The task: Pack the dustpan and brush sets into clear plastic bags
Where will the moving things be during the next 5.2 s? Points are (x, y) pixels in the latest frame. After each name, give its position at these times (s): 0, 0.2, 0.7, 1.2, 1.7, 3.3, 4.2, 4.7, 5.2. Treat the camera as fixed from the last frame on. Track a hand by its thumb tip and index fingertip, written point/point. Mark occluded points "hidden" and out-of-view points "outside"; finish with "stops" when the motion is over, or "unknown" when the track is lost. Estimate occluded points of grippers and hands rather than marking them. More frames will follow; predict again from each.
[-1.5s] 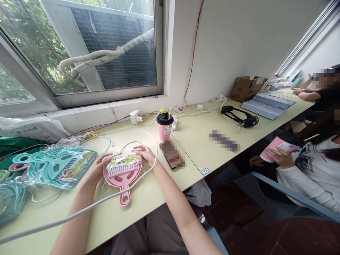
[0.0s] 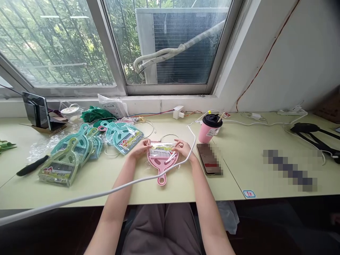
pink dustpan: (162, 159) (162, 157) (165, 157) (165, 169) (164, 139) (155, 130) (130, 145) (131, 145) (135, 144)
pink brush with white bristles: (162, 157) (162, 156) (165, 156) (163, 166) (162, 139) (155, 131) (130, 146) (131, 145) (136, 144)
clear plastic bag: (162, 155) (162, 155) (165, 154) (162, 165) (161, 139) (156, 133) (130, 146) (133, 146) (137, 146)
colorful printed label card: (162, 148) (162, 148) (164, 147) (158, 159) (154, 139) (159, 139) (145, 147) (136, 152) (142, 148)
left hand: (153, 146)/(149, 146) (151, 140)/(150, 144) (153, 148)/(155, 140) (156, 159)/(161, 157) (154, 143)/(155, 139) (146, 135)/(150, 137) (139, 142)/(140, 134) (163, 146)/(165, 147) (131, 139)/(132, 136)
right hand: (172, 149)/(176, 147) (174, 146)/(174, 145) (177, 145)/(178, 139) (170, 145)/(171, 141) (185, 135)/(177, 133) (178, 134)/(178, 127) (171, 147)/(165, 146) (169, 147)/(165, 148) (170, 149)/(165, 150)

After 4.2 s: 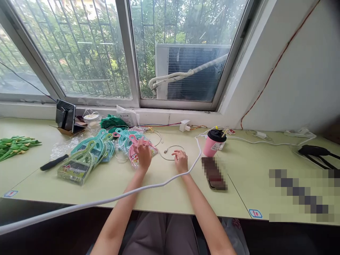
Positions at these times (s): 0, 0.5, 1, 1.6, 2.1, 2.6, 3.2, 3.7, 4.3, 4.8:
pink dustpan: (140, 151) (142, 151) (145, 151) (150, 154) (165, 153) (166, 154) (166, 154) (164, 152) stops
pink brush with white bristles: (140, 152) (142, 151) (146, 151) (150, 154) (165, 153) (166, 153) (166, 153) (164, 151) stops
clear plastic bag: (141, 152) (143, 152) (146, 152) (151, 156) (166, 155) (167, 155) (166, 155) (164, 153) stops
colorful printed label card: (153, 154) (145, 158) (151, 154) (152, 161) (166, 159) (168, 160) (167, 160) (166, 157) stops
left hand: (149, 148)/(151, 141) (170, 155)/(172, 156) (143, 145)/(143, 143) (143, 147)/(142, 149) (162, 144)/(160, 145) (161, 146)/(161, 146) (161, 145)/(160, 147) (159, 144)/(157, 146) stops
right hand: (178, 156)/(172, 155) (176, 157)/(172, 158) (176, 158)/(171, 159) (176, 157)/(171, 157) (173, 157)/(172, 154) (179, 156)/(177, 155) (179, 155)/(177, 154) (178, 155)/(175, 154) (172, 159)/(171, 153) (167, 159)/(166, 161)

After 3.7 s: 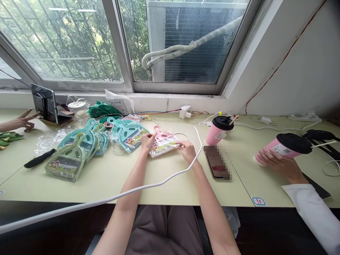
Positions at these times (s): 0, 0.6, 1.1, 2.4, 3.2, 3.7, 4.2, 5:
pink dustpan: (163, 142) (162, 142) (162, 142) (169, 135) (172, 136) (170, 139) (173, 141) (175, 135)
pink brush with white bristles: (163, 142) (162, 141) (162, 141) (169, 134) (172, 137) (171, 139) (175, 141) (176, 136)
clear plastic bag: (163, 144) (163, 143) (162, 143) (169, 136) (171, 135) (164, 134) (152, 133) (136, 128)
colorful printed label card: (165, 148) (164, 148) (163, 148) (174, 141) (176, 143) (177, 145) (181, 146) (179, 144)
left hand: (156, 134)/(155, 136) (155, 133)/(154, 136) (155, 133)/(153, 135) (156, 131)/(156, 131) (159, 132)/(159, 132) (157, 134)/(160, 133) (149, 134)/(148, 131) (171, 137)/(169, 130)
right hand: (179, 145)/(175, 144) (172, 150)/(170, 143) (167, 151)/(166, 152) unknown

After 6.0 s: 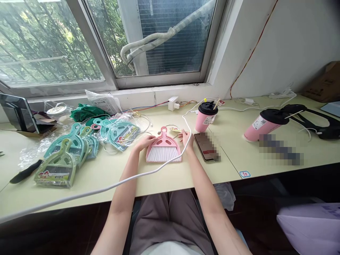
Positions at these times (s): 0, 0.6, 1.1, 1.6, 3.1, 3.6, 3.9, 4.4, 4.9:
pink dustpan: (164, 149) (158, 149) (160, 148) (164, 150) (163, 144) (154, 145) stops
pink brush with white bristles: (164, 148) (158, 147) (161, 146) (165, 147) (165, 143) (179, 142) stops
colorful printed label card: (176, 133) (170, 127) stops
right hand: (182, 128)/(179, 136) (162, 142)/(163, 139) (166, 137)/(167, 134) (171, 132)/(170, 140) (171, 133)/(171, 141) (180, 129)/(182, 131) (184, 134)/(184, 135) (183, 130)/(184, 131) (186, 136)/(185, 136)

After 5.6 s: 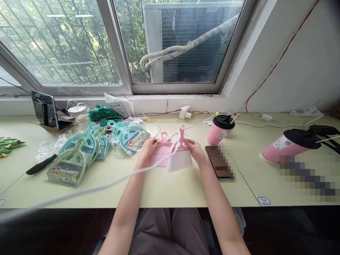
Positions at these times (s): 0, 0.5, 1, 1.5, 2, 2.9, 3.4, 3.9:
pink dustpan: (161, 154) (165, 150) (171, 153) (177, 154) (177, 154) (178, 158) stops
pink brush with white bristles: (180, 151) (185, 185) (172, 152) (177, 151) (176, 151) (179, 155) stops
left hand: (159, 142)/(159, 144) (158, 139)/(158, 142) (168, 141)/(167, 144) (175, 145)/(172, 145) (175, 144)/(176, 148) (177, 147)/(177, 150) (179, 147)/(178, 150) (179, 153)/(176, 149)
right hand: (184, 141)/(182, 140) (182, 170)/(179, 170) (177, 144)/(174, 141) (180, 142)/(183, 136) (179, 143)/(178, 142) (178, 144)/(178, 144) (178, 144)/(182, 151) (177, 145)/(180, 149)

